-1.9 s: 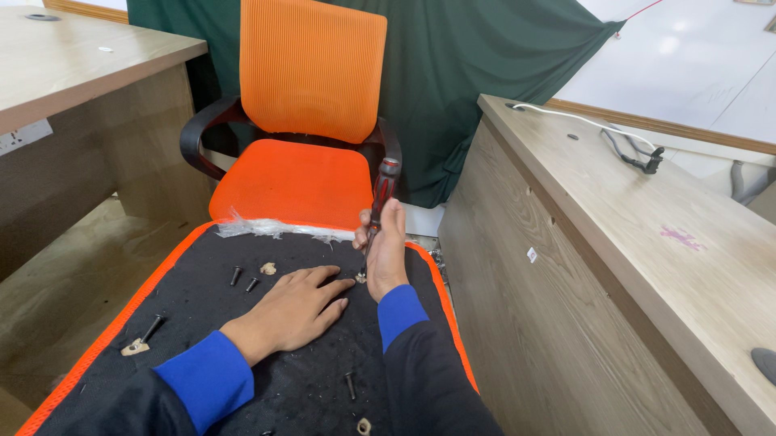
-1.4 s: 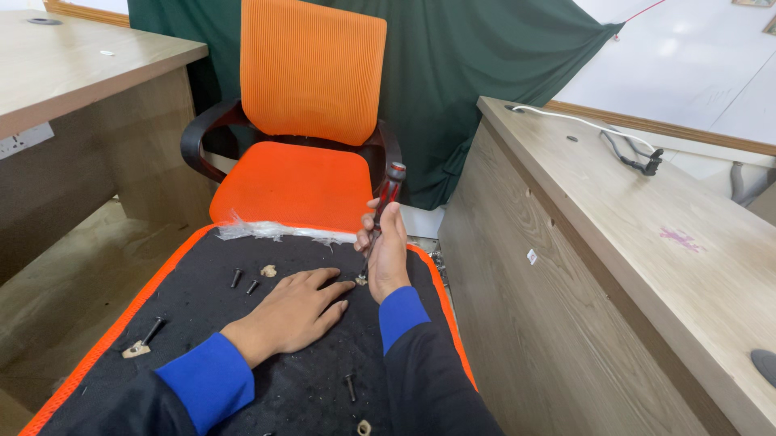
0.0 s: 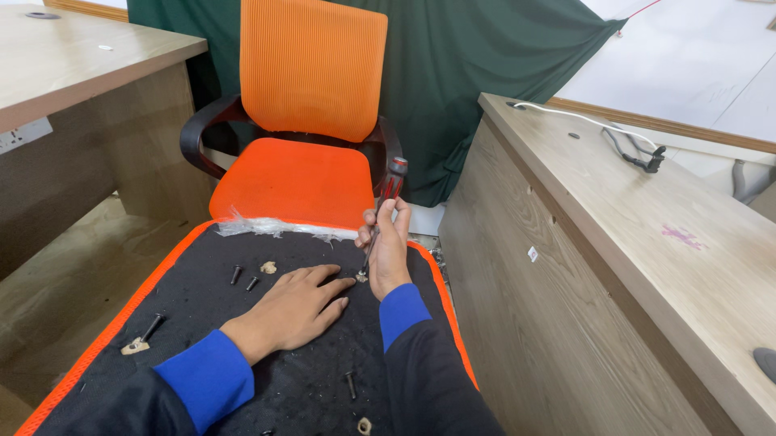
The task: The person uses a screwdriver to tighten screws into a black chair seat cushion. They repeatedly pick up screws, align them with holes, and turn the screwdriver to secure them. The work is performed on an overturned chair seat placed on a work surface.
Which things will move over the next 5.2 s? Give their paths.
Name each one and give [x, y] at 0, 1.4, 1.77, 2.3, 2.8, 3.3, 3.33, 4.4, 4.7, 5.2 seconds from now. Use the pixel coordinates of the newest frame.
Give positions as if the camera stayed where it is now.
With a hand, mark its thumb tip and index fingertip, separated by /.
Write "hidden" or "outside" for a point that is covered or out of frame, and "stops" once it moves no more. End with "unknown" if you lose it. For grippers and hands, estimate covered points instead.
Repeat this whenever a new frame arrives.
red and black screwdriver: [386, 205] [383, 204] [381, 204] [383, 203] [377, 203] [374, 202] [373, 202] [364, 201] stops
right hand: [393, 200]/[381, 198] [391, 201]/[378, 195] [391, 201]/[379, 197] [386, 201]/[372, 195] [387, 201]/[363, 197] [389, 200]/[359, 196] [387, 201]/[359, 196] [371, 203]/[361, 193] [370, 202]/[356, 192] [367, 203]/[353, 193]

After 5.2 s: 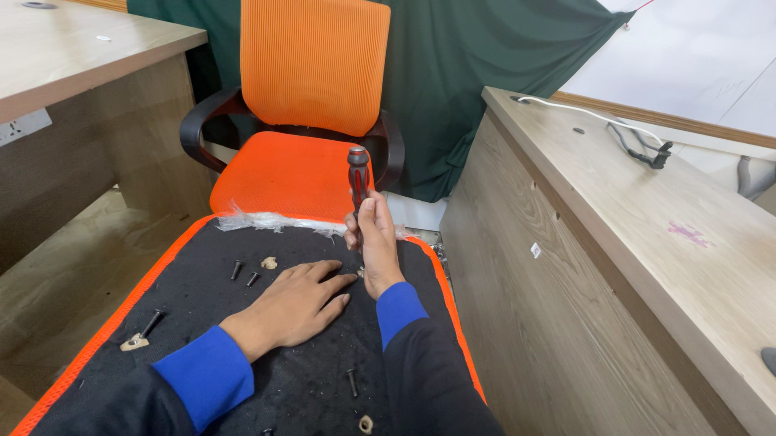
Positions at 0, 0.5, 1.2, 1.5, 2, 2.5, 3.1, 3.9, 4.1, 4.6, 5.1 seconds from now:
red and black screwdriver: [360, 196] [366, 196] [374, 197] [376, 197] [375, 196] [367, 196] [367, 197] [350, 201] [350, 201] [344, 202] [338, 202]
right hand: [368, 197]/[354, 187] [377, 194]/[352, 193] [390, 193]/[358, 195] [387, 193]/[361, 190] [391, 192]/[359, 196] [382, 194]/[361, 204] [381, 194]/[351, 199] [361, 198]/[348, 210] [366, 197]/[339, 212] [355, 200]/[332, 213] [340, 206]/[331, 206]

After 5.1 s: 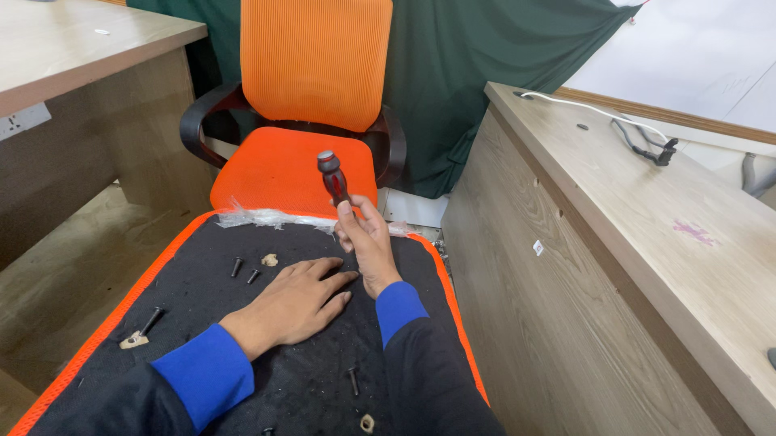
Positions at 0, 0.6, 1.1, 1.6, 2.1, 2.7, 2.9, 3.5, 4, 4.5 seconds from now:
red and black screwdriver: [341, 199] [337, 200] [336, 201] [360, 195] [366, 193] [370, 195] [365, 194] stops
right hand: [342, 203]/[333, 203] [338, 205]/[331, 206] [339, 205]/[327, 207] [374, 193]/[344, 206] [381, 194]/[360, 205] [387, 192]/[356, 203] [382, 193]/[358, 198] [370, 193]/[354, 203] [374, 193]/[348, 215] [374, 194]/[349, 216]

